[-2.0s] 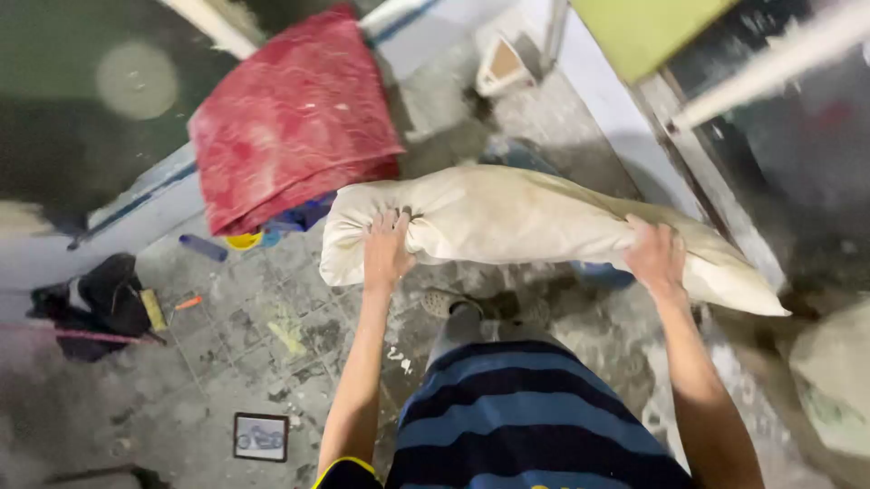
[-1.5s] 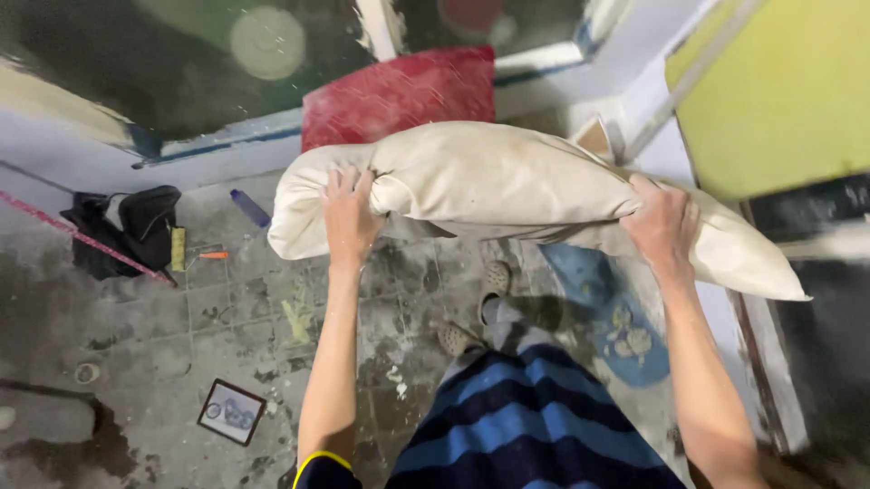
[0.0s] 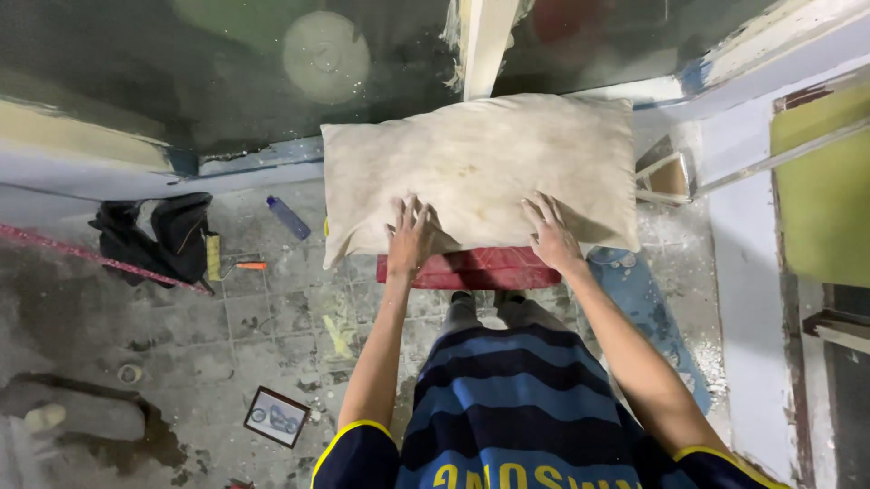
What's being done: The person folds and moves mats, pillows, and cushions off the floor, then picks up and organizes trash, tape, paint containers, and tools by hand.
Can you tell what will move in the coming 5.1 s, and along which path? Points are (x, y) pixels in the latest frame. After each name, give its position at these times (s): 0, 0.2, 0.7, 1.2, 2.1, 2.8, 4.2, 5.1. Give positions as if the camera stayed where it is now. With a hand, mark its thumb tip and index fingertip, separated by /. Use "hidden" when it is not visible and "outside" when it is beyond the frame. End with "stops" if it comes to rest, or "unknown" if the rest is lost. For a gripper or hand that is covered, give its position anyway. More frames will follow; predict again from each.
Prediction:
cream pillow: (478, 174) (482, 174) (483, 175) (465, 157) stops
blue cartoon bolster: (652, 319) (652, 319) (652, 319) (652, 319) (652, 319) (652, 319) (648, 339) (684, 382)
left hand: (430, 236)/(425, 206) (430, 232)/(427, 205) (446, 228)/(434, 189) (525, 254)/(521, 211) (695, 418)/(729, 387) (764, 397)/(796, 372) (621, 309)/(635, 295) (631, 341)/(632, 339)
right hand: (532, 236)/(525, 200) (527, 236)/(522, 201) (532, 252)/(540, 215) (602, 292)/(631, 260) (718, 482)/(771, 476) (823, 480)/(864, 478) (661, 377)/(679, 374) (718, 424)/(727, 417)

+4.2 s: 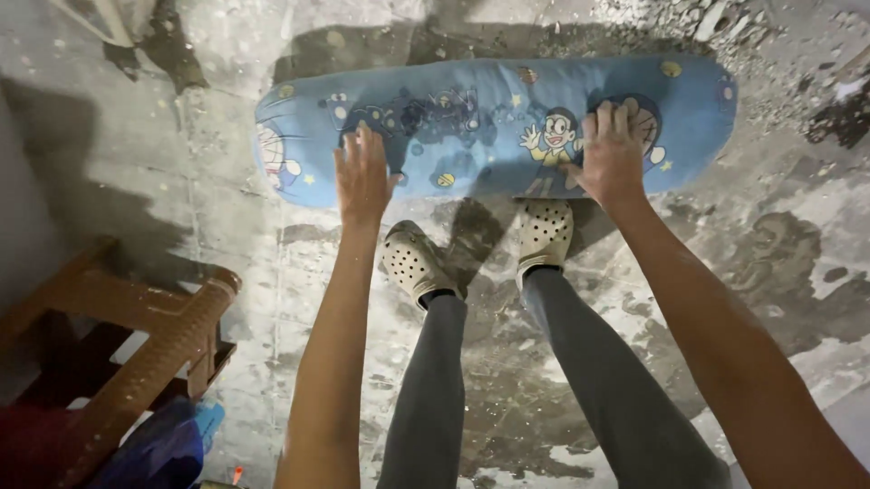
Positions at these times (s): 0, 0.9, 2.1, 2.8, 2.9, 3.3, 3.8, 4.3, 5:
blue cartoon bolster: (492, 129) (549, 243) hidden outside hidden hidden outside outside outside
left hand: (393, 176)/(370, 137) (380, 318)/(380, 310) outside outside outside outside outside outside outside
right hand: (570, 165)/(588, 121) (678, 278)/(677, 250) unknown

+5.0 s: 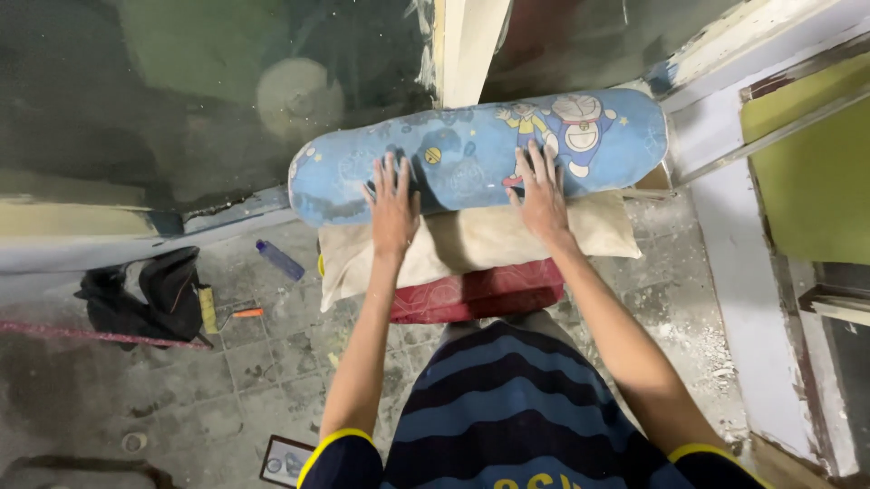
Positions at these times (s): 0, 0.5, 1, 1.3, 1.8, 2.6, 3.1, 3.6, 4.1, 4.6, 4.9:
left hand: (415, 197)/(400, 162) (438, 214)/(427, 180) (473, 268)/(467, 237) (526, 319)/(528, 282) (794, 483)/(849, 471) outside outside outside outside outside outside
right hand: (509, 195)/(517, 153) (521, 243)/(533, 208) (563, 306)/(573, 283) (635, 386)/(653, 365) outside outside outside outside outside outside outside

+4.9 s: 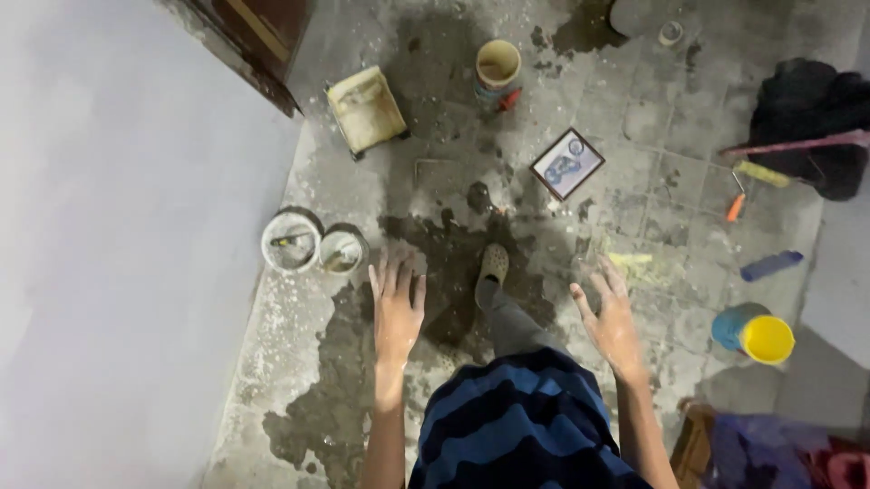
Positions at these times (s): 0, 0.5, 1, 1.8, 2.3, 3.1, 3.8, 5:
bent strip of masking tape: (423, 162) (423, 162) (423, 162) (423, 162) (426, 166) (428, 156) (363, 197) outside
left hand: (422, 277)/(412, 255) (433, 151)/(422, 124) (398, 70)/(382, 43) (400, 161)/(381, 148) (413, 189)/(399, 182) (411, 188)/(396, 184) (401, 241)/(378, 251) outside
right hand: (573, 289)/(583, 265) (581, 118)/(589, 91) (489, 40)/(486, 12) (440, 123)/(436, 111) (455, 169)/(450, 158) (453, 168)/(456, 167) (405, 187)/(407, 190) (297, 484)/(305, 479)

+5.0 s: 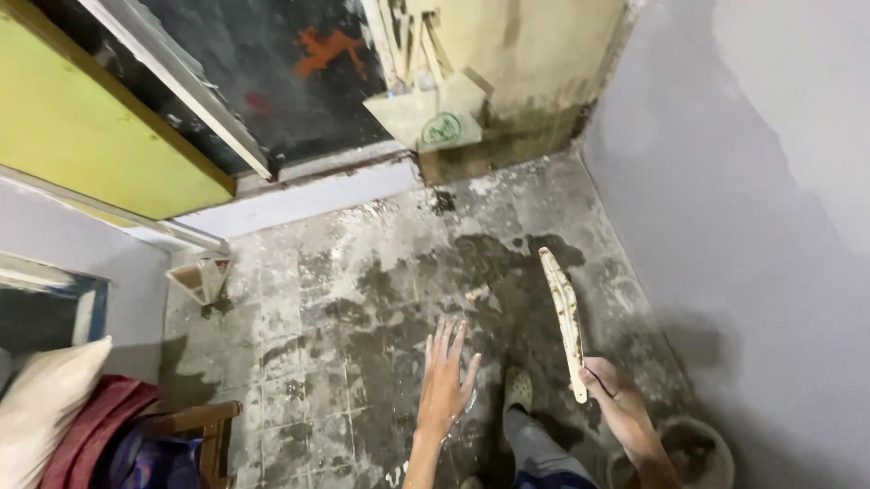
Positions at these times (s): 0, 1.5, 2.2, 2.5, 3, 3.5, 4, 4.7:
bent strip of masking tape: (563, 306) (432, 107) (420, 56) (410, 52) (408, 39) (426, 40) (429, 62) (432, 68)
cream tote bag with green logo: (432, 114) (432, 114) (432, 114) (424, 112) (430, 123) (422, 120) (420, 111) (415, 106)
left hand: (477, 355)/(462, 319) (372, 115)/(364, 103) (362, 91)/(360, 80) (377, 100)/(379, 89) (387, 107)/(384, 111) (381, 105)/(380, 113) stops
right hand: (583, 370)/(576, 368) (436, 134)/(437, 136) (408, 83)/(416, 84) (400, 73)/(409, 72) (399, 57)/(408, 50) (410, 66)/(418, 58) (393, 91)/(411, 93) (394, 109)/(422, 101)

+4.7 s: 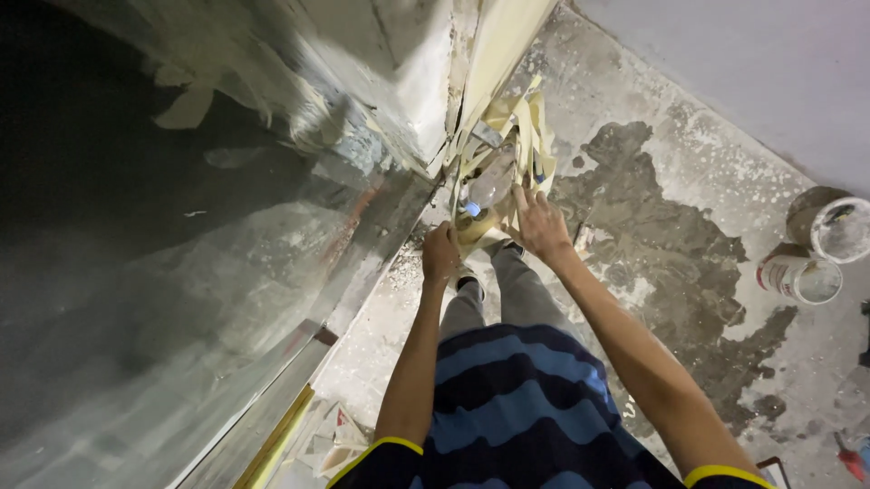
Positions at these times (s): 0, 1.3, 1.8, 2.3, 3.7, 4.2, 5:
cream tote bag with green logo: (498, 187) (499, 193) (502, 193) (526, 187) hidden hidden hidden
left hand: (453, 227)/(452, 234) (451, 233)/(448, 237) (452, 233)/(451, 229) (510, 248)/(509, 235) outside outside outside
right hand: (498, 225)/(519, 183) (528, 225)/(523, 216) (528, 230)/(526, 217) (579, 289)/(588, 266) outside outside outside

